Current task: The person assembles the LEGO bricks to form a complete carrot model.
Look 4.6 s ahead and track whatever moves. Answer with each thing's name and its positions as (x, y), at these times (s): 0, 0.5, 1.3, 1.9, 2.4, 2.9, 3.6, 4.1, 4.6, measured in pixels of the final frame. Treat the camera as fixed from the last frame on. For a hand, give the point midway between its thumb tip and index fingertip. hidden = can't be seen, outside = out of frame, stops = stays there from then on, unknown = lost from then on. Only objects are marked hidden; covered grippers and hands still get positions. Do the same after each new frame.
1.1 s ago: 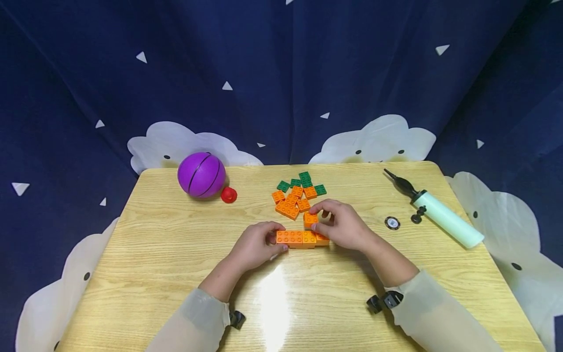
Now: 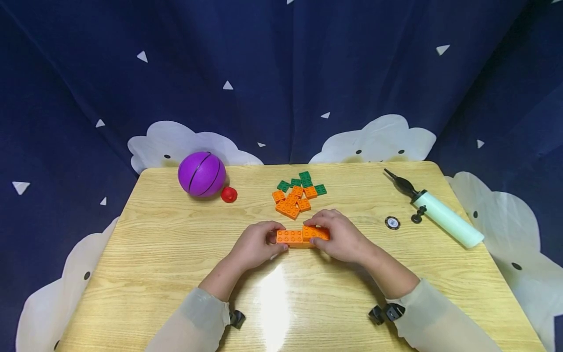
left hand: (289, 238) (289, 238) (290, 239) (290, 239) (285, 239) (279, 228) (280, 212) (282, 211) (279, 215)
right hand: (310, 231) (310, 234) (310, 235) (323, 236) stops

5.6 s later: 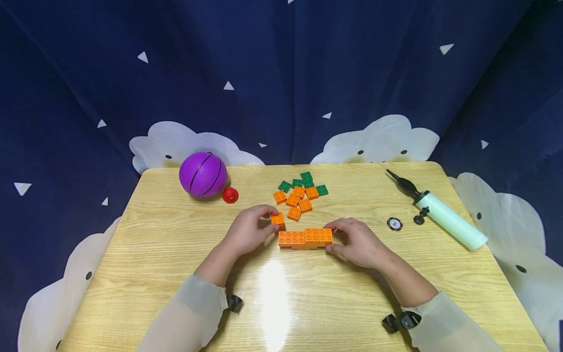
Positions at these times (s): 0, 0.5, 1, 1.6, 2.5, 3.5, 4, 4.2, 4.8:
orange square LEGO brick: (277, 221) (281, 227) (285, 234) (285, 236) (285, 236) (284, 236) hidden hidden hidden
left hand: (281, 220) (285, 228) (287, 235) (289, 237) (288, 239) (287, 230) (286, 219) (285, 216) (292, 214)

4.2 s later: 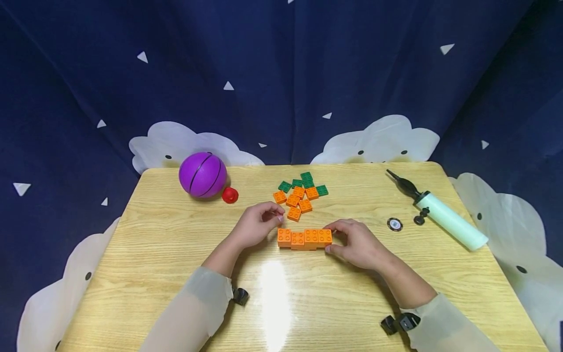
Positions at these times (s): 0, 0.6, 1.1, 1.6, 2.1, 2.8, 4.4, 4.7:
orange square LEGO brick: (295, 214) (294, 214) (294, 215) (289, 215) (285, 215) (283, 215) (297, 234) (298, 236)
left hand: (285, 216) (292, 214) (293, 217) (289, 217) (284, 216) (286, 214) (300, 234) (300, 237)

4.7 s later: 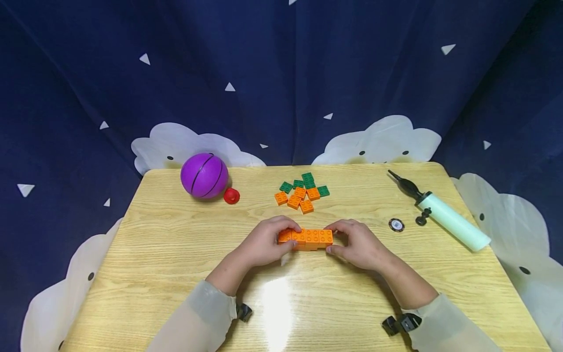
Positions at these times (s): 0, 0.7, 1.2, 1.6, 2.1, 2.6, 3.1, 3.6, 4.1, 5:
left hand: (301, 237) (302, 237) (303, 238) (303, 238) (302, 237) (296, 231) (282, 214) (278, 205) (282, 200) (284, 200)

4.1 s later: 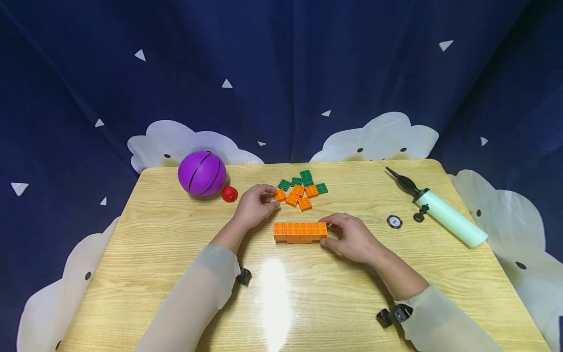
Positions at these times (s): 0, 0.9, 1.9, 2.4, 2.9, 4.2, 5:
orange square LEGO brick: (280, 196) (278, 197) (275, 203) (275, 207) (277, 211) (286, 225) (287, 225)
left hand: (280, 198) (282, 197) (279, 204) (278, 208) (280, 212) (289, 227) (289, 229)

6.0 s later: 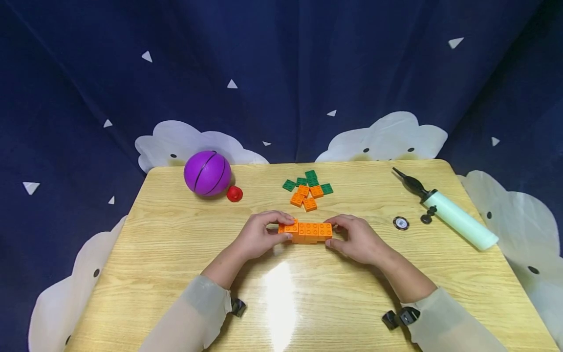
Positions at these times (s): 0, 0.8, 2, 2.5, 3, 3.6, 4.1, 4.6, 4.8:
orange square LEGO brick: (310, 204) (310, 204) (310, 204) (313, 211) (318, 210) (317, 209) (313, 217) (307, 222) (305, 224)
right hand: (327, 233) (332, 223) (313, 206) (316, 211) (318, 209) (318, 208) (313, 216) (308, 222) (308, 224)

